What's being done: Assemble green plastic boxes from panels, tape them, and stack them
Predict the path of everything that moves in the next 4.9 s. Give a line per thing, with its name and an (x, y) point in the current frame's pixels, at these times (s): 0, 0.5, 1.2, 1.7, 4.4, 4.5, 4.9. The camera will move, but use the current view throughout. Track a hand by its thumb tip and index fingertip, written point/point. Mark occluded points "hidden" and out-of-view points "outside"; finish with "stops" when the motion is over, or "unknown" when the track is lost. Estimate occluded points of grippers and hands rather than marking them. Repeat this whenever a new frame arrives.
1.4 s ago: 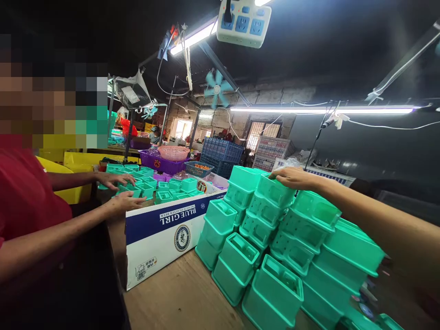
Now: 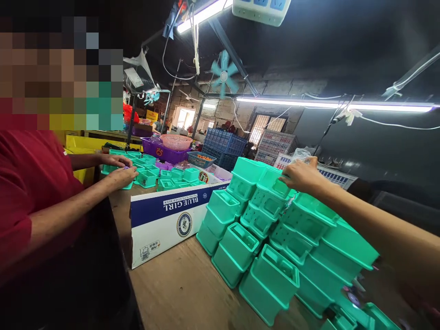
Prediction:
green plastic box: (247, 171) (247, 171) (247, 162) (245, 188) (223, 202) stops
left hand: (221, 251)/(220, 257) (248, 288)/(249, 286) (233, 265)/(236, 269) (229, 257)/(236, 251) (253, 305)/(253, 287) (268, 324)/(264, 300) unknown
right hand: (281, 178)/(288, 182) (280, 177)/(287, 182) (254, 162)/(251, 160) (259, 179)/(253, 184) unknown

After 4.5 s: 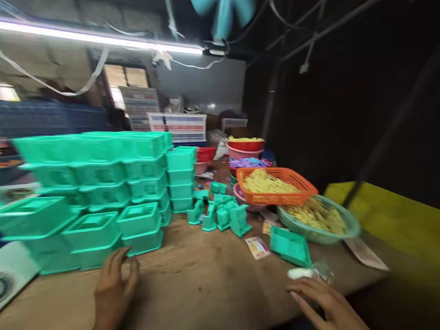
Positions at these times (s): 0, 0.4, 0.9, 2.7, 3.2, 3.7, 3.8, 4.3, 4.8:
green two-panel box with open seam: hidden hidden hidden (221, 280) (224, 303) (222, 305) stops
crumpled clear tape with white strip: (308, 273) (397, 315) (309, 248) hidden (248, 274) (249, 275) stops
left hand: (137, 259)/(134, 248) (249, 279)/(253, 270) (254, 230)/(250, 227) (233, 318)/(213, 254) outside/(215, 270) outside/(209, 275) outside/(208, 276) outside/(205, 275) outside/(207, 276)
right hand: (302, 299)/(293, 292) (356, 311)/(342, 309) (285, 256)/(279, 251) unknown

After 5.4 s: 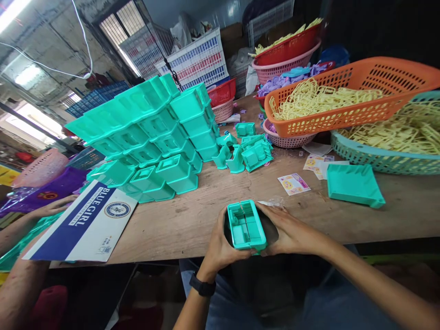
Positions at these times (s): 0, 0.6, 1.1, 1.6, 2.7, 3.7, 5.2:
crumpled clear tape with white strip: (274, 203) (270, 202) (273, 203) (273, 204) (271, 208) (276, 217) (247, 204)
left hand: (257, 253)/(232, 206) (260, 254)/(233, 205) (258, 254)/(232, 206) (259, 254)/(234, 204) (260, 256)/(235, 204) (259, 251)/(231, 219) (258, 256)/(235, 222)
right hand: (261, 259)/(250, 201) (260, 258)/(248, 199) (263, 255)/(250, 199) (264, 254)/(250, 200) (257, 262)/(249, 200) (254, 248)/(256, 207) (254, 202)/(242, 212)

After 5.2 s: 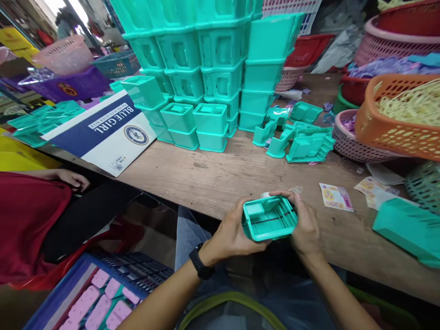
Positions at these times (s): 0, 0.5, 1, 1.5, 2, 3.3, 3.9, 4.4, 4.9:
green two-panel box with open seam: (269, 218) (264, 218) (247, 217) (272, 219) (272, 219) (279, 222) (274, 216) (275, 217) (278, 222)
crumpled clear tape with white strip: (285, 192) (294, 189) (271, 192) (265, 194) (269, 194) hidden (272, 194) (268, 194) (275, 194)
left hand: (273, 244)/(260, 203) (274, 245)/(259, 206) (261, 233)/(255, 216) (276, 243)/(259, 215) (276, 243)/(259, 207) (277, 210)/(277, 202) (290, 232)/(277, 201) (271, 237)/(265, 200) (275, 247)/(261, 205)
right hand: (300, 195)/(270, 197) (276, 200)/(263, 192) (249, 203)/(248, 210) (307, 194)/(271, 197) (302, 192)/(275, 203) (309, 196)/(282, 199) (318, 198)/(284, 199) (315, 198)/(281, 200) (315, 205)/(274, 200)

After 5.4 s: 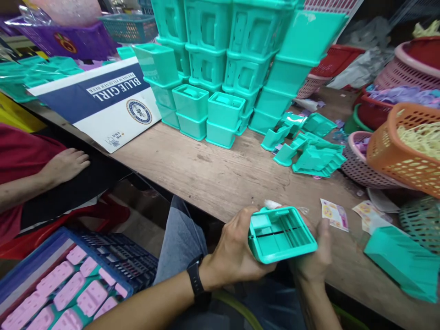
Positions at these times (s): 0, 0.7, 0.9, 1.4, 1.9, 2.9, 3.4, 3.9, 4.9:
green two-panel box with open seam: (282, 235) (278, 248) (276, 244) (279, 235) (273, 228) (272, 225) (281, 235) (276, 222) (279, 235)
crumpled clear tape with white strip: (278, 205) (282, 201) (289, 203) (408, 232) (368, 225) (408, 241) stops
left hand: (276, 260)/(267, 214) (285, 279)/(250, 221) (282, 272)/(245, 219) (261, 244)/(281, 214) (274, 239)/(274, 223) (273, 250)/(251, 192) (292, 283)/(263, 188) (278, 258)/(264, 179) (269, 248)/(285, 227)
right hand: (327, 216)/(287, 212) (354, 235)/(301, 208) (348, 231)/(294, 213) (314, 255)/(311, 195) (282, 236)/(275, 191) (336, 216)/(296, 188) (346, 230)/(292, 204) (329, 220)/(290, 195) (278, 235)/(270, 205)

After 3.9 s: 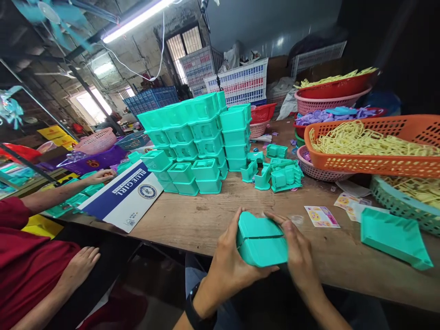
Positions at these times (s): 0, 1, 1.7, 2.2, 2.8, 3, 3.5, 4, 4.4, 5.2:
green two-panel box with open seam: (261, 240) (260, 248) (270, 229) (267, 244) (253, 239) (255, 238) (254, 249) (252, 247) (251, 250) (254, 252)
crumpled clear tape with white strip: (296, 219) (296, 219) (293, 218) (291, 218) (268, 212) (286, 233) stops
left hand: (276, 272)/(241, 209) (261, 264)/(264, 240) (279, 264)/(245, 205) (271, 264)/(263, 226) (262, 261)/(251, 222) (269, 263)/(241, 214) (256, 245)/(253, 222) (239, 222)/(249, 223) (248, 232)/(248, 226) (257, 283)/(256, 229)
right hand: (286, 222)/(266, 214) (256, 247)/(244, 227) (298, 203)/(273, 199) (273, 244)/(263, 225) (255, 227)/(246, 215) (268, 213)/(253, 215) (261, 227)/(257, 233) (248, 252)/(259, 222) (251, 256)/(258, 223) (252, 260)/(258, 221)

